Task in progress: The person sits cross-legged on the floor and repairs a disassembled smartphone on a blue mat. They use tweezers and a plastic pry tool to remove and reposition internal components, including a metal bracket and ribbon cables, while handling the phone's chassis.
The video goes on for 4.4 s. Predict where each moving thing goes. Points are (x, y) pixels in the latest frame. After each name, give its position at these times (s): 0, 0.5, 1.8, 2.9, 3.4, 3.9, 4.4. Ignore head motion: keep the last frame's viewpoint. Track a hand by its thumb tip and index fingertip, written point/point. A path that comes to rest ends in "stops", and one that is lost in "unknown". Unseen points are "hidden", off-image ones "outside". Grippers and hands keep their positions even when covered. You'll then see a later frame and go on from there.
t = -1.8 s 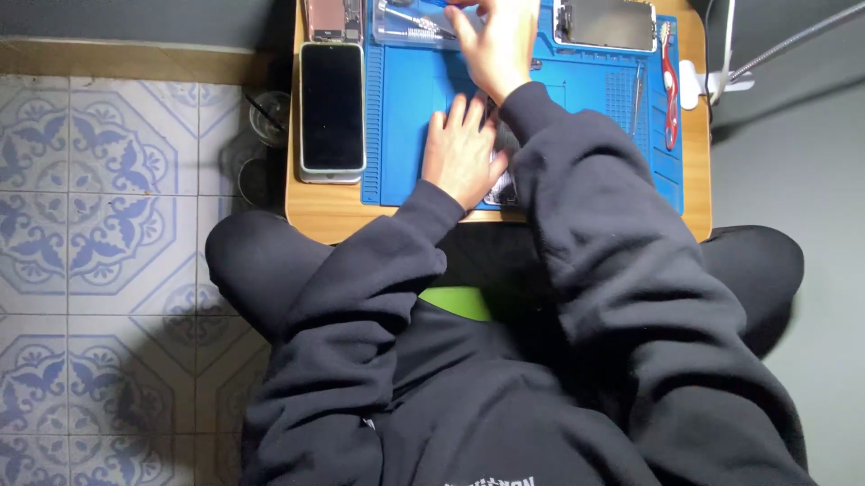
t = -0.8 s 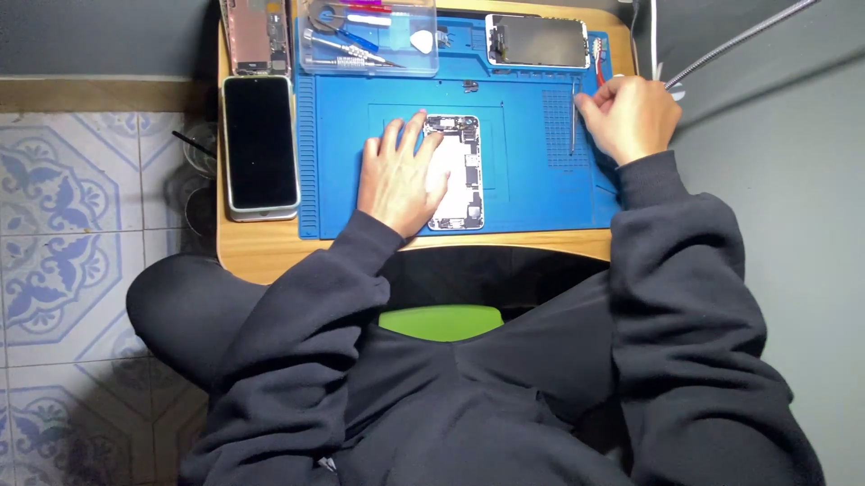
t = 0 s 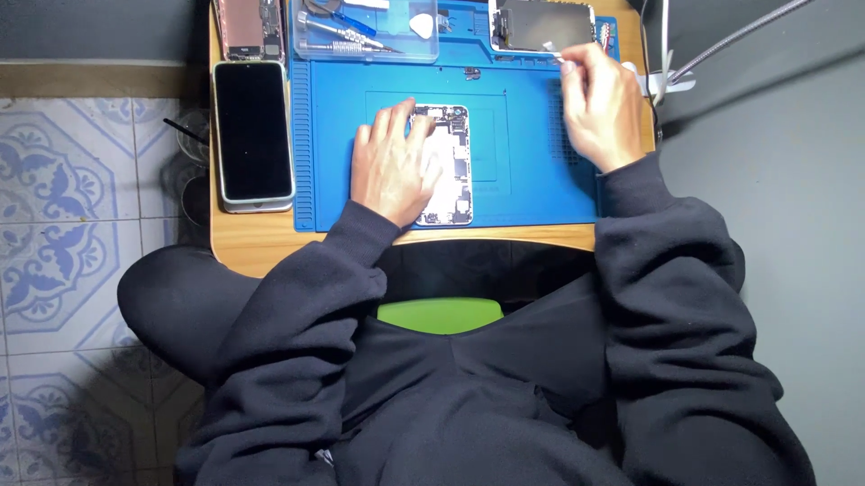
curved metal tweezers: (568, 59) (471, 82) (463, 76) (478, 82) (479, 113) stops
left hand: (423, 159)/(425, 133) (444, 152)/(438, 116) (445, 155)/(437, 115) (446, 153)/(438, 114) (444, 155)/(435, 116) (443, 156)/(440, 114) (444, 152)/(445, 111)
right hand: (567, 65)/(566, 69) (474, 88)/(473, 79) (471, 76)/(470, 72) (480, 83)/(476, 79) (483, 109)/(482, 108) stops

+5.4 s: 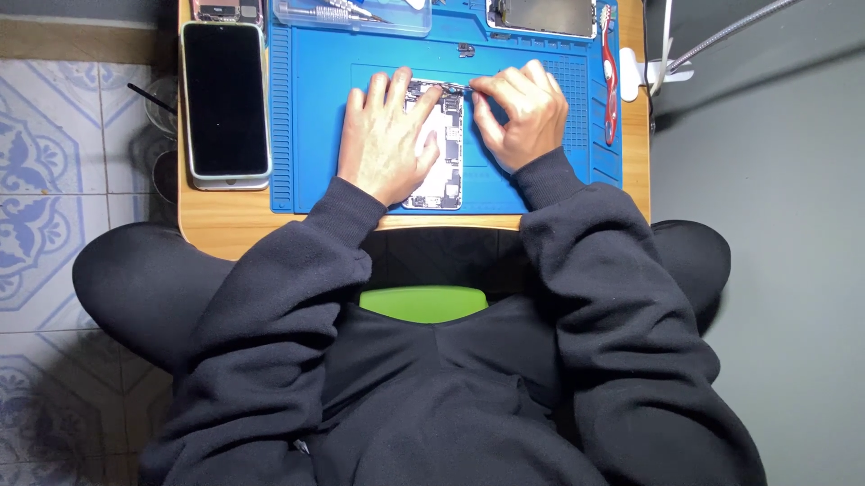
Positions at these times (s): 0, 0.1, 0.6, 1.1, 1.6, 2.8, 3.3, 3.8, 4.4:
open smartphone chassis: (437, 144) (437, 144) (437, 144) (437, 144) (437, 144) (433, 143) (432, 142) (432, 133) (418, 121)
curved metal tweezers: (472, 88) (471, 88) (471, 87) (473, 86) (473, 86) (469, 108) (469, 106) (468, 104) (475, 118)
left hand: (433, 133)/(436, 85) (433, 131)/(436, 86) (436, 130)/(435, 85) (435, 128)/(435, 86) (435, 130)/(437, 85) (434, 170)/(429, 133) (438, 215)/(443, 169) (447, 192)/(439, 161) (442, 161)/(405, 100)
right hand: (475, 88)/(475, 86) (476, 87)/(475, 86) (477, 86)/(477, 85) (477, 85)/(476, 85) (478, 86)/(477, 84) (473, 105)/(452, 88) (469, 105)/(448, 83) (475, 109)/(449, 77) (455, 119)/(447, 104)

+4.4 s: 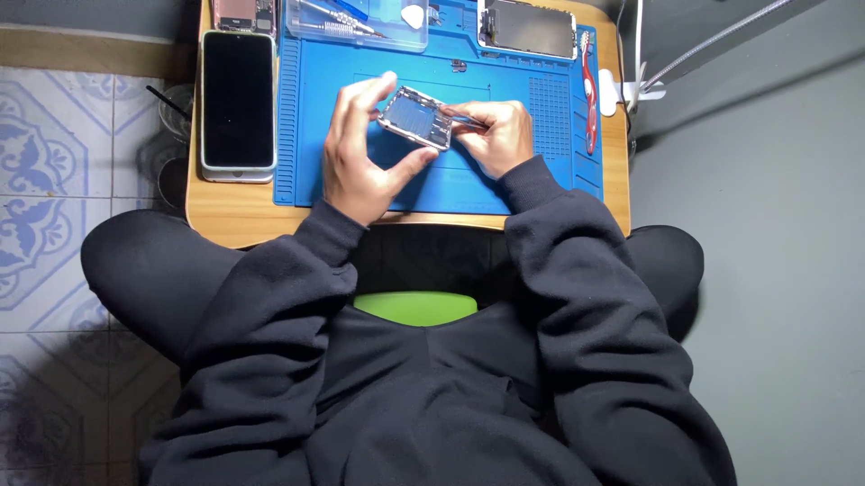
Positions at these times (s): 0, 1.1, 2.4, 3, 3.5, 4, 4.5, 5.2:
open smartphone chassis: (416, 119) (378, 75) (403, 75) stops
curved metal tweezers: (469, 121) (507, 108) (455, 125) (446, 124) (444, 126) (444, 125) (458, 124) (444, 127)
left hand: (437, 149)/(405, 93) (418, 112)/(378, 48) (387, 120)/(372, 126) (389, 121)/(369, 123) (390, 121)/(368, 124) (392, 121)/(370, 117) (391, 121)/(374, 115) (390, 123)/(370, 123)
right hand: (451, 122)/(443, 108) (489, 124)/(494, 91) (421, 122)/(424, 118) (416, 119)/(419, 118) (416, 121)/(418, 120) (415, 121)/(418, 119) (423, 117)/(429, 118) (415, 121)/(418, 122)

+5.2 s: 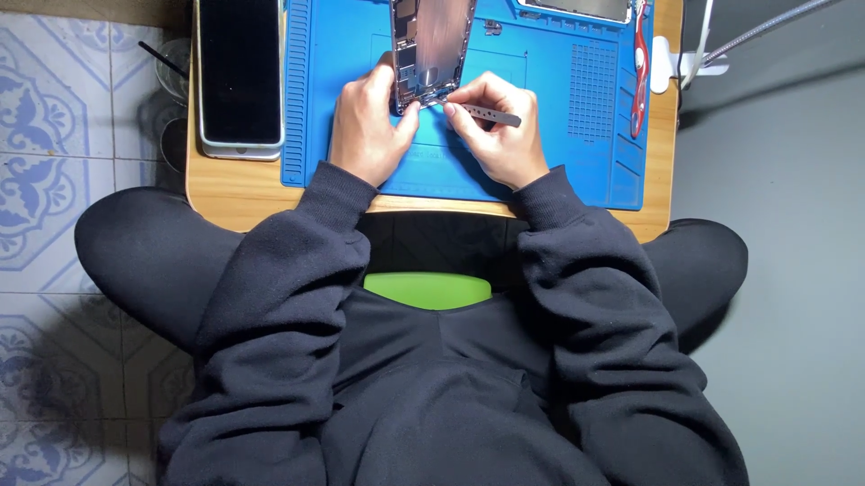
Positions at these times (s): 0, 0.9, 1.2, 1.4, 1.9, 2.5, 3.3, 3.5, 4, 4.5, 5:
open smartphone chassis: (430, 43) (428, 39) (381, 17) (383, 17) (389, 17) (392, 22) (437, 47) stops
curved metal tweezers: (478, 111) (537, 89) (561, 41) (533, 42) (496, 19) (496, 19) (541, 130) stops
left hand: (415, 101)/(393, 102) (414, 99)/(393, 102) (402, 89)/(388, 65) (397, 87)/(380, 59) (392, 94)/(365, 55) (392, 93)/(369, 61) (424, 114)/(408, 97) (425, 112)/(408, 71) (424, 111)/(402, 65) (424, 111)/(403, 70) (426, 110)/(407, 77)
right hand: (445, 104)/(449, 104) (512, 73)/(516, 72) (537, 46)/(538, 27) (513, 30)/(506, 30) (480, 16)/(476, 22) (479, 15)/(472, 18) (524, 124)/(522, 123) stops

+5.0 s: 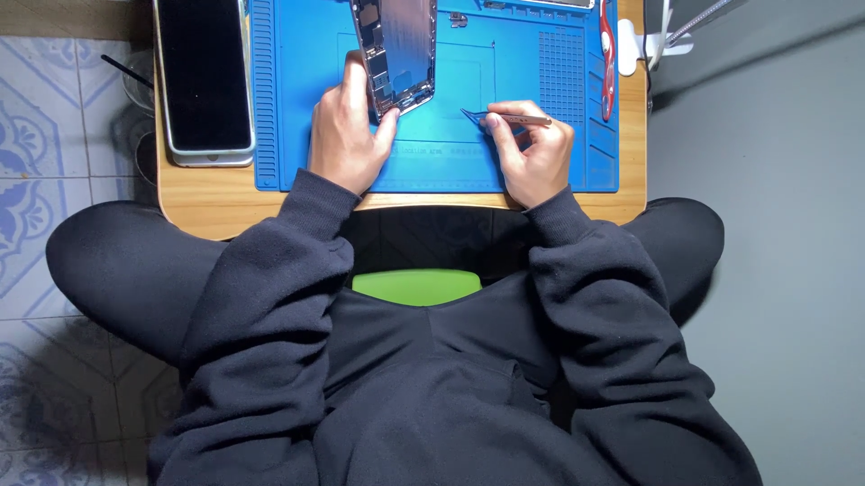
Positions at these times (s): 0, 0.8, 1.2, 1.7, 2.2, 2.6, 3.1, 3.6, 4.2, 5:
curved metal tweezers: (510, 117) (507, 119) (456, 125) (443, 122) (441, 125) stops
right hand: (491, 113)/(490, 110) (490, 114)/(489, 110) (442, 125)/(440, 118) (426, 126)/(424, 116) stops

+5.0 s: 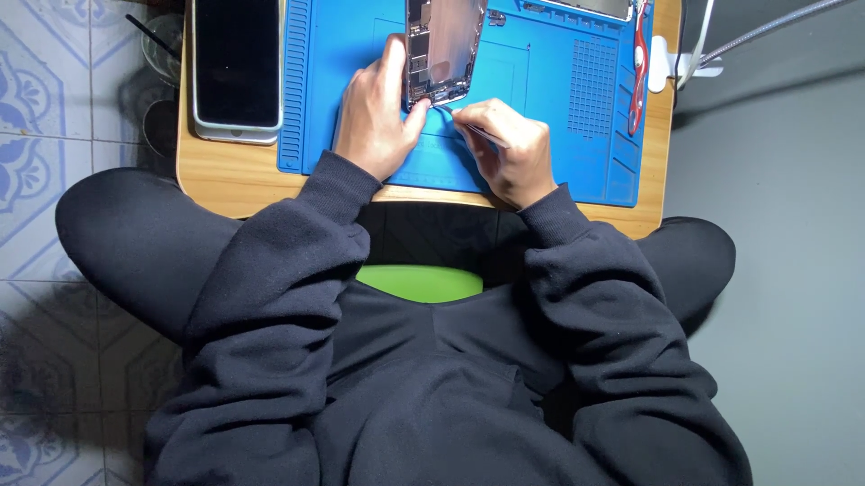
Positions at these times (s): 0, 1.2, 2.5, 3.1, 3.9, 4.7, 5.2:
curved metal tweezers: (473, 127) (473, 126) (478, 130) (497, 114) (478, 119) (471, 133) (471, 135)
left hand: (425, 99)/(408, 64) (425, 100)/(409, 64) (427, 99)/(405, 57) (431, 99)/(407, 73) (427, 101)/(405, 92) stops
right hand: (457, 123)/(455, 116) (458, 123)/(454, 117) (463, 124)/(459, 120) (472, 110)/(474, 110) (462, 116)/(461, 113) (460, 129)/(455, 124) (458, 130)/(453, 127)

